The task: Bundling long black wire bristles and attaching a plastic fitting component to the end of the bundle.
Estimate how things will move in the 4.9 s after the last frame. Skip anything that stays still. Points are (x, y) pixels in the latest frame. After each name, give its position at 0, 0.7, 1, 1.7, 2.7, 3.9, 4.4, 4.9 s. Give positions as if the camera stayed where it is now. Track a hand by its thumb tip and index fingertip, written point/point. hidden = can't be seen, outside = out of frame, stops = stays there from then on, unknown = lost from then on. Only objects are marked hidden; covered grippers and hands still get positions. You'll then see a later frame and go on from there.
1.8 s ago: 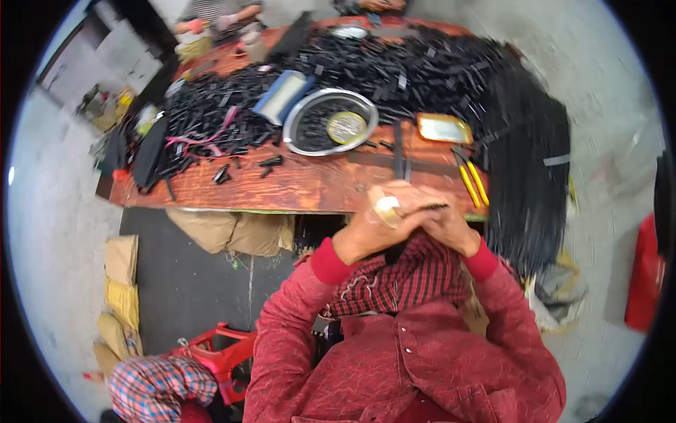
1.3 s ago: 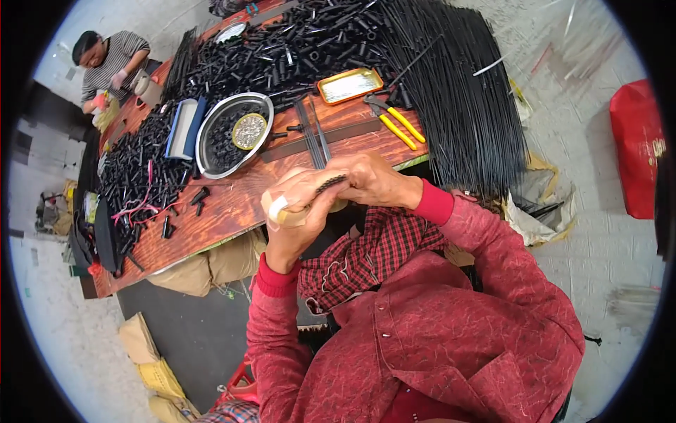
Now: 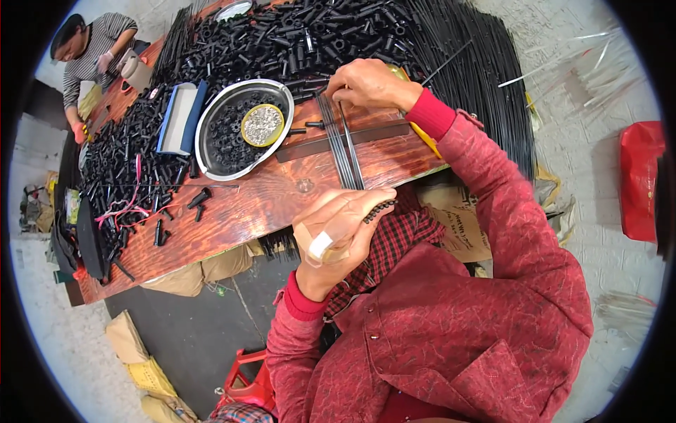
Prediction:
bundle of long black wire ribs: (357, 188) (361, 185) (364, 197) (364, 186) (353, 183) (376, 206) stops
left hand: (378, 211)/(391, 193) (375, 208)/(385, 189) (377, 205)/(383, 191) (375, 198)/(376, 185) (395, 202)/(393, 187) (369, 194)/(367, 179) stops
right hand: (334, 99)/(329, 95) (346, 129)/(338, 125) (389, 216)/(368, 195) (373, 134)/(369, 129) (377, 75)/(376, 73) (407, 177)/(391, 176) (405, 180)/(390, 180) (406, 184)/(396, 181)

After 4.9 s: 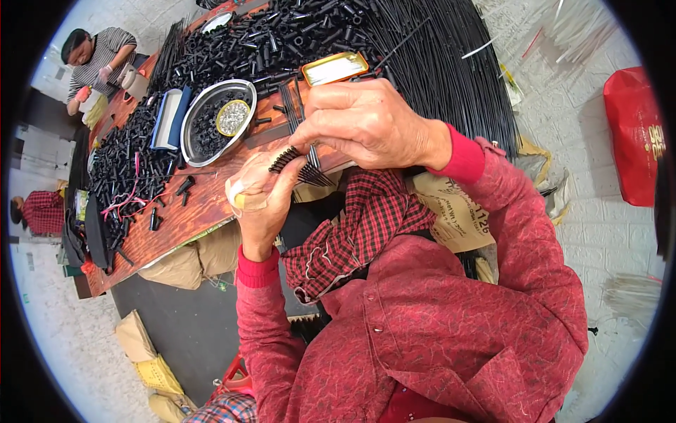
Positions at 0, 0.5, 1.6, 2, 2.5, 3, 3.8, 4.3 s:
bundle of long black wire ribs: (306, 171) (312, 167) (318, 170) (315, 168) (316, 173) (313, 176) (287, 117) (315, 166)
left hand: (300, 162)/(295, 150) (305, 160)/(299, 149) (311, 159)/(306, 143) (311, 157)/(307, 144) (313, 156)/(308, 140) (334, 174)/(326, 157) (329, 166)/(316, 129) (332, 178)/(333, 145)
right hand: (321, 143)/(302, 137) (315, 141)/(308, 133) (315, 150)/(303, 137) (310, 143)/(300, 132) (302, 154)/(284, 140) (297, 154)/(288, 143) (285, 184)/(269, 165) (314, 49)/(302, 71)

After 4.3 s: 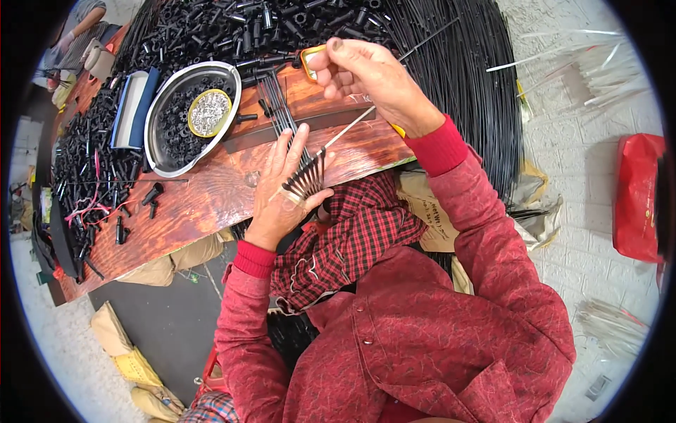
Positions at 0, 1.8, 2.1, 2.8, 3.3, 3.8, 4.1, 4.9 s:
bundle of long black wire ribs: (308, 178) (310, 192) (301, 185) (298, 193) (294, 195) (303, 188) stops
thin silver wire: (340, 135) (310, 210) (272, 182) (242, 182) (249, 193) (273, 184) (272, 177) (263, 185)
left hand: (327, 192)/(332, 155) (324, 193)/(328, 151) (322, 192)/(315, 142) (329, 191)/(311, 136) (329, 192)/(316, 140) (326, 189)/(318, 139) (325, 192)/(314, 141) (329, 192)/(300, 138)
right hand: (335, 37)/(309, 63) (300, 92)/(301, 100) (286, 90)/(285, 79) (301, 84)/(294, 87) (272, 94)/(285, 92) (287, 83)/(297, 84) (290, 78)/(291, 83) (272, 89)/(281, 80)

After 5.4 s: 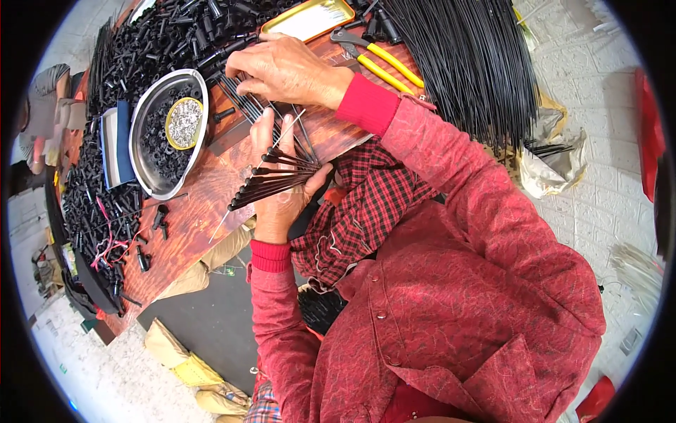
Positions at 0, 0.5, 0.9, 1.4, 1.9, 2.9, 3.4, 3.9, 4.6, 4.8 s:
bundle of long black wire ribs: (300, 172) (301, 169) (303, 163) (276, 162) (301, 159) (315, 167) (317, 170) (315, 167) (326, 190) (329, 201)
thin silver wire: (255, 172) (255, 163) (291, 171) (243, 167) (299, 203) (324, 214) (327, 219) (315, 229) (374, 307) (380, 329)
left hand: (332, 164)/(288, 115) (328, 165)/(293, 114) (330, 166)/(317, 134) (323, 165)/(307, 128) (322, 162)/(314, 131) (324, 157)/(304, 112) (325, 155)/(306, 112) (330, 157)/(307, 110) (334, 168)/(311, 123) (336, 176)/(314, 131)
right hand: (242, 89)/(237, 75) (290, 73)/(292, 67) (290, 98)/(285, 93) (301, 191)/(285, 167) (317, 208)/(297, 202) (257, 57)/(238, 55) (264, 41)/(250, 39) (304, 29)/(304, 27) stops

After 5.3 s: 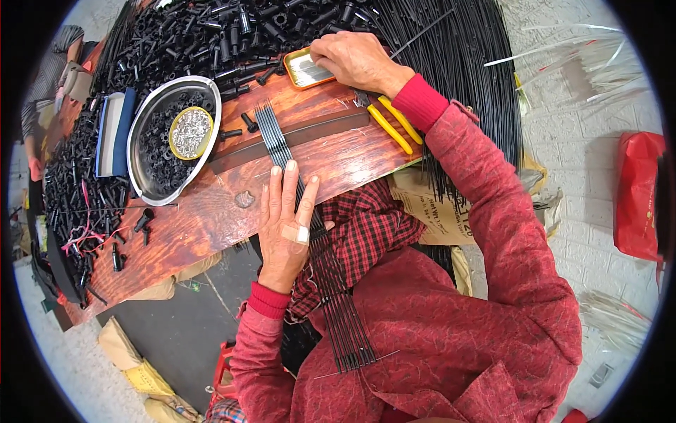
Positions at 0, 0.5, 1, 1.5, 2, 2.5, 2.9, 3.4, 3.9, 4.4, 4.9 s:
thin silver wire: hidden (272, 97) (269, 101) (268, 102) (266, 104) stops
right hand: (319, 60)/(319, 55) (300, 88)/(284, 83) (302, 88)/(284, 90) (292, 99)/(286, 95) (281, 103)/(286, 96) (281, 105)/(277, 100) (285, 105)/(269, 101) (284, 105)/(263, 103) (282, 104)/(259, 102) (282, 107)/(262, 105) (278, 104)/(265, 102)

